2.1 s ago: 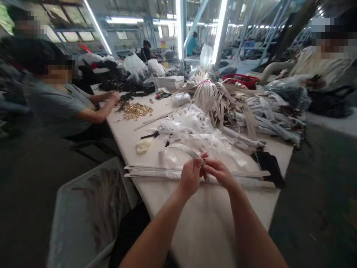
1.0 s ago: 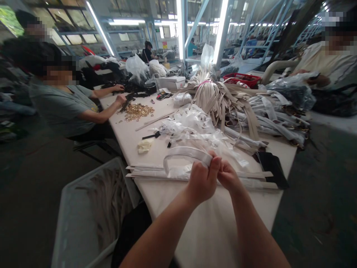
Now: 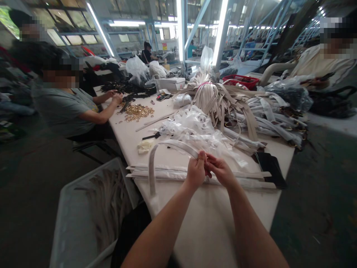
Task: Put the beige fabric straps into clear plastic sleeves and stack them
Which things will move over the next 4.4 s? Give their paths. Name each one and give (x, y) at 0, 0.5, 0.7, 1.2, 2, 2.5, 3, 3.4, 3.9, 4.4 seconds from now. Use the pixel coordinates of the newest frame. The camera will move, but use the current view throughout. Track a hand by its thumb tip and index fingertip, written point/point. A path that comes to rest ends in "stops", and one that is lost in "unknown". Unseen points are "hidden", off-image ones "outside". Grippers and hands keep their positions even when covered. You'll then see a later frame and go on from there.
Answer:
beige fabric strap: (178, 145) (171, 153) (169, 150) (165, 162) (179, 165) (188, 169) (192, 167) hidden hidden hidden
clear plastic sleeve: (159, 144) (162, 160) (159, 158) (161, 168) (176, 164) (185, 169) (191, 167) hidden hidden hidden
beige fabric strap: hidden hidden hidden hidden hidden hidden hidden hidden (173, 120) (192, 155)
clear plastic sleeve: hidden hidden hidden hidden hidden hidden hidden hidden (159, 100) (181, 116)
left hand: (203, 151)/(207, 161) (208, 153)/(216, 160) (201, 150)/(207, 160) (209, 155)/(214, 150) (121, 155)/(124, 152) (134, 164)/(132, 160) (188, 171)/(191, 168) (186, 171)/(188, 169) (183, 172)/(186, 170) (175, 168)/(174, 160)
right hand: (206, 164)/(202, 167) (209, 164)/(207, 171) (210, 165)/(210, 172) (209, 162)/(206, 163) (242, 171)/(247, 175) (249, 166)/(250, 167) (180, 144)/(175, 142) (175, 140)/(175, 139) (161, 97)/(167, 102) (181, 77)/(180, 96)

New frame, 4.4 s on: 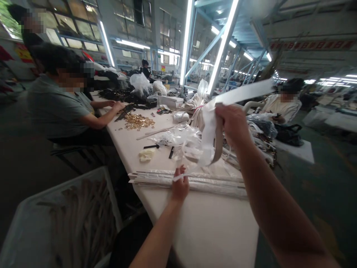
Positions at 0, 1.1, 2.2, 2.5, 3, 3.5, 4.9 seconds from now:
beige fabric strap: (215, 156) (229, 199) (242, 216) (244, 225) (247, 227) (254, 225) (251, 226)
clear plastic sleeve: (209, 130) (206, 170) (206, 188) (196, 190) (188, 185) (185, 182) (183, 181)
clear plastic sleeve: (240, 94) (242, 192) (171, 163) (199, 212) stops
left hand: (185, 173)/(185, 167) (203, 194)/(198, 194) (171, 146)/(171, 143) (207, 207)/(206, 210) (202, 194)/(202, 196) (202, 198)/(202, 196) (205, 201)/(204, 202)
right hand: (215, 109)/(208, 118) (217, 183)/(217, 186) (220, 207)/(217, 211) (212, 208)/(210, 217) (216, 201)/(206, 207) (209, 212)/(203, 214) (212, 202)/(207, 207)

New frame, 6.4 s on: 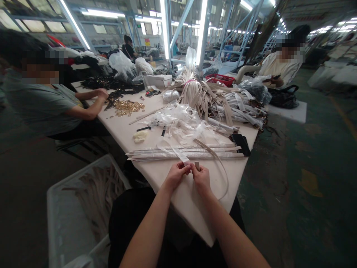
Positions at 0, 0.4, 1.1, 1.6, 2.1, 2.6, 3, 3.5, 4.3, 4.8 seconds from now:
beige fabric strap: (226, 176) (227, 176) (227, 173) (227, 174) (227, 174) (227, 172) (226, 171) (225, 168) (220, 162) (215, 163)
clear plastic sleeve: (175, 151) (176, 149) (178, 151) (178, 151) (178, 151) (178, 151) (178, 151) (179, 151) (170, 157) (171, 156)
left hand: (191, 168)/(191, 167) (185, 162)/(184, 162) (185, 162)/(184, 162) (185, 162)/(184, 162) (183, 160)/(184, 161) (182, 160)/(182, 160) (183, 160)/(184, 160) (186, 162)/(188, 163) (187, 173)/(186, 175) (185, 169)/(190, 173)
right hand: (192, 164)/(192, 173) (194, 166)/(188, 169) (189, 166)/(185, 174) (190, 165)/(185, 173) (189, 165)/(185, 174) (189, 169)/(185, 173) (189, 168)/(184, 174) (187, 173)/(186, 176) (188, 176)/(187, 182) (189, 178)/(188, 185)

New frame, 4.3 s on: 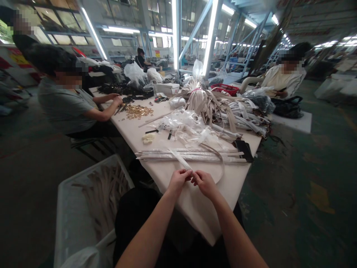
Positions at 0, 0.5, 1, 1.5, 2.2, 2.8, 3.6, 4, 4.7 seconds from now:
beige fabric strap: (223, 163) (217, 164) (215, 175) (211, 187) (199, 176) (192, 170) (194, 161) (195, 160) (202, 151)
clear plastic sleeve: (177, 156) (177, 156) (172, 158) (171, 155) (168, 151) (167, 150) (180, 152) (181, 152) (198, 149)
left hand: (192, 171)/(191, 174) (191, 168)/(195, 172) (188, 167)/(193, 169) (192, 167)/(197, 169) (191, 164)/(195, 165) (191, 163)/(195, 169) (202, 164)/(206, 171) (203, 164)/(209, 169) (192, 147)/(195, 146)
right hand: (193, 174)/(192, 180) (194, 176)/(192, 183) (195, 179)/(194, 184) (198, 178)/(197, 185) (197, 175)/(196, 181) (197, 175)/(197, 182) (206, 177)/(204, 182) (208, 177)/(208, 183) (226, 168)/(224, 171)

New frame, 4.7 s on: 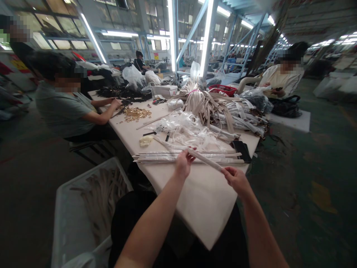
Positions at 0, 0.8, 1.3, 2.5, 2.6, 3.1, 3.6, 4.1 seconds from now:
beige fabric strap: (195, 154) (185, 158) stops
clear plastic sleeve: (191, 152) (184, 157) stops
beige fabric strap: hidden hidden hidden (210, 118) (210, 117) (211, 119) (210, 143) (220, 155)
left hand: (188, 149)/(191, 148) (136, 155)/(135, 154) (196, 170)/(200, 167) (175, 157)/(173, 156) (172, 159)/(169, 158) (174, 163)/(173, 159) (184, 158)/(183, 160) (185, 160)/(185, 163)
right hand: (222, 170)/(221, 173) (234, 159)/(238, 162) (201, 146)/(200, 145) (200, 127)/(197, 123) (200, 126)/(198, 120) (212, 133)/(209, 133) (196, 158)/(193, 161) (186, 164)/(186, 166)

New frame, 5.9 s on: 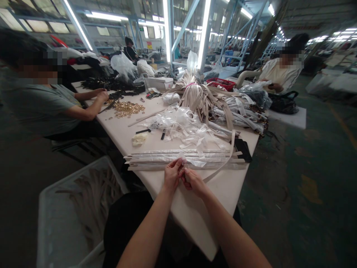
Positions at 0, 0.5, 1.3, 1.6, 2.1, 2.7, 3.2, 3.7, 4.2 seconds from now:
beige fabric strap: (230, 158) (230, 157) (229, 157) (229, 157) (230, 158) (208, 170) (205, 174) (203, 174) (199, 175)
clear plastic sleeve: (192, 159) (193, 160) (193, 159) (192, 160) (193, 160) (183, 156) (175, 153) (174, 153) (171, 149)
left hand: (181, 161)/(181, 159) (181, 161)/(182, 161) (180, 160)/(180, 160) (181, 160)/(181, 160) (182, 162)/(182, 161) (179, 163)/(180, 163) (182, 164)/(183, 164) (184, 164)/(185, 164) (188, 166)/(189, 167)

